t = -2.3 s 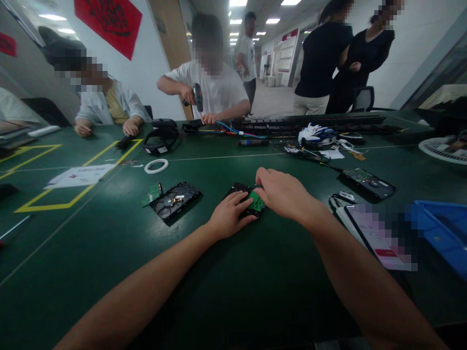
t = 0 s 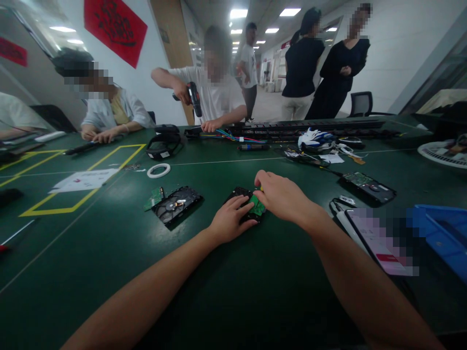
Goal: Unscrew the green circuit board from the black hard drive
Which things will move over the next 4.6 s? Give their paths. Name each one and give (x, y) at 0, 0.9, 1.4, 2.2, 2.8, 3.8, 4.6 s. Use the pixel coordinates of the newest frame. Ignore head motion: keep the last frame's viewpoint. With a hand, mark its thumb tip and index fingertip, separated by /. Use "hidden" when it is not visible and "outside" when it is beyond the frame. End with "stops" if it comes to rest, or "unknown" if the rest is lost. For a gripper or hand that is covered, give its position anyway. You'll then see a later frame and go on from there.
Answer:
right hand: (258, 191)/(257, 186) (262, 187)/(259, 181) (262, 190)/(255, 180) (259, 188)/(254, 180) (252, 185)/(252, 181) (254, 177)/(251, 184) (260, 172)/(257, 177)

